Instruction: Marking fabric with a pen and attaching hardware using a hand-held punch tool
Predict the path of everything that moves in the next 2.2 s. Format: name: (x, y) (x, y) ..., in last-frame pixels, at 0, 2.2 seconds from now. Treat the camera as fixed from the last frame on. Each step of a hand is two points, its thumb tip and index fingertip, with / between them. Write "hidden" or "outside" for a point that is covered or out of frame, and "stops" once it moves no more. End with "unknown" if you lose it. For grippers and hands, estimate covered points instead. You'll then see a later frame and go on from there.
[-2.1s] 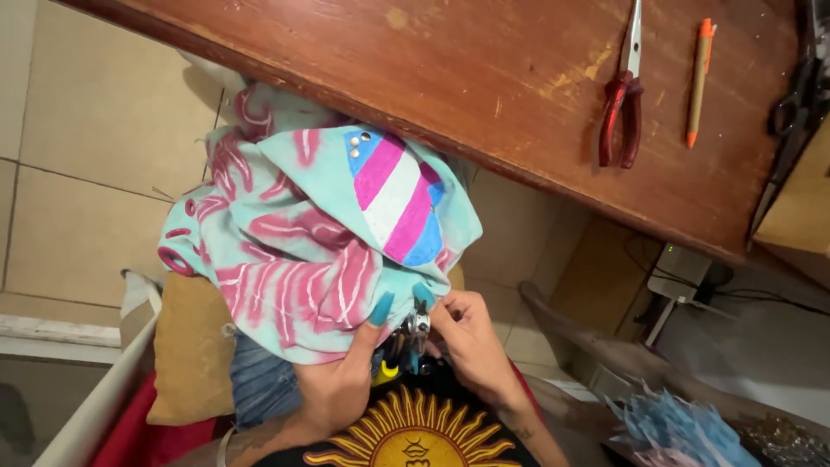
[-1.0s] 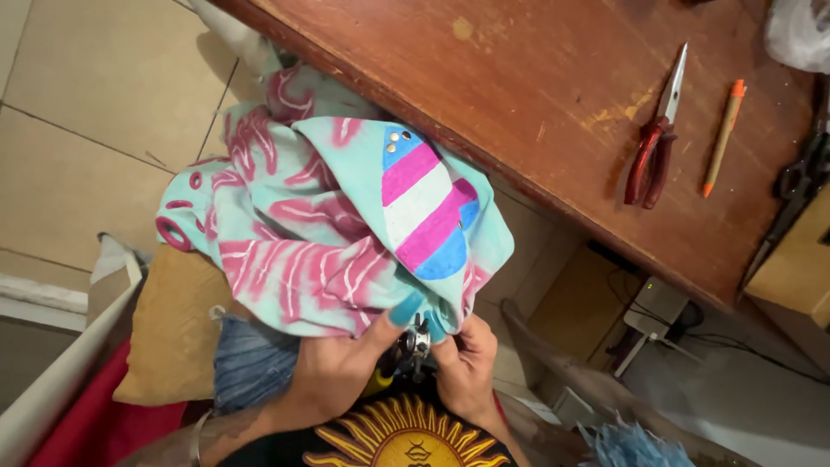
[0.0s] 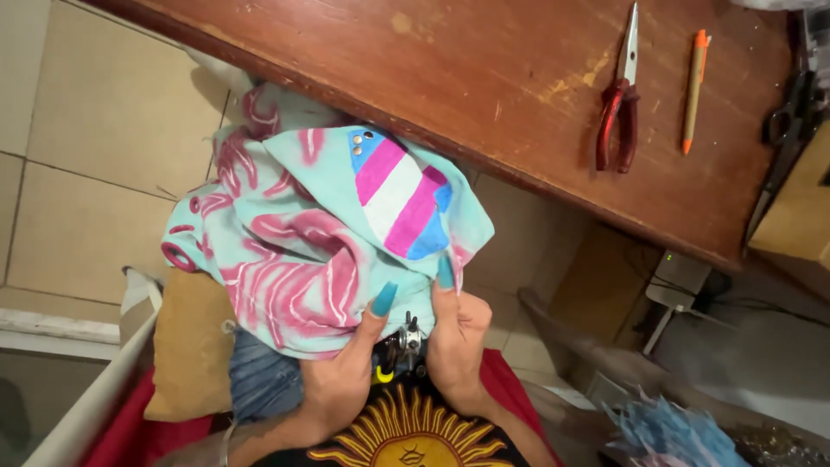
yellow-handled rotary punch pliers: (405, 348) (422, 363)
left hand: (383, 308)/(366, 273) (379, 333)/(379, 303)
right hand: (440, 282)/(454, 330) (441, 330)/(431, 316)

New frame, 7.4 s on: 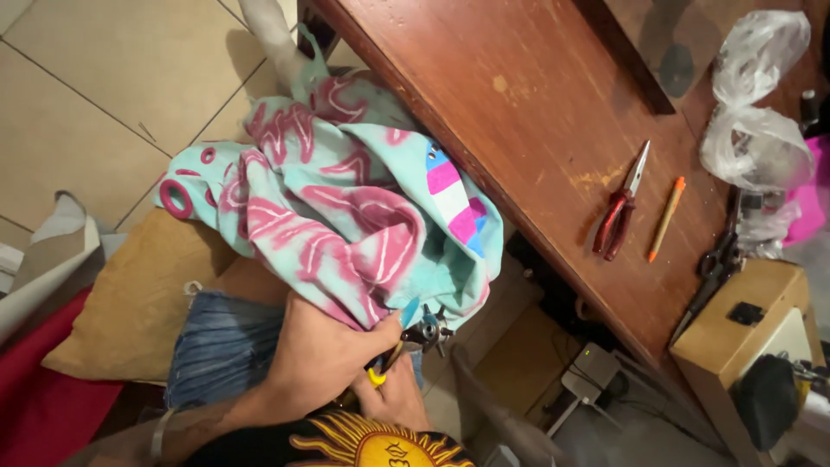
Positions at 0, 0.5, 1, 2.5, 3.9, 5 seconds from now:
left hand: (397, 310)/(372, 288) (393, 305)/(373, 309) (410, 294)/(408, 262) (394, 300)/(370, 269) (385, 294)/(371, 302) (385, 310)/(362, 296)

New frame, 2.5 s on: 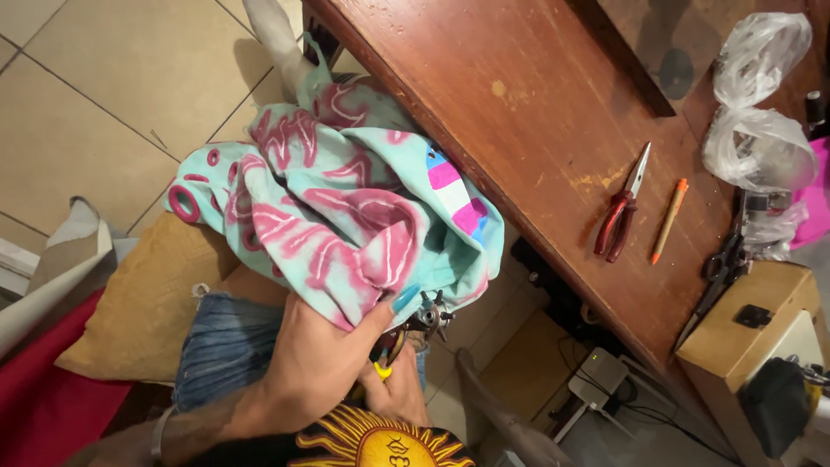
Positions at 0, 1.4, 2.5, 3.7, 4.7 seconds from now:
mint and pink painted fabric: (350, 208) (340, 214) (331, 217) (340, 213) (346, 211)
left hand: (388, 303)/(365, 272) (379, 296)/(365, 305) (379, 312)/(356, 298) (396, 289)/(387, 249) (393, 285)/(357, 261)
right hand: (361, 361)/(368, 358) (360, 358)/(368, 344) (354, 366)/(362, 343) (353, 359)/(360, 328) (358, 353)/(358, 339)

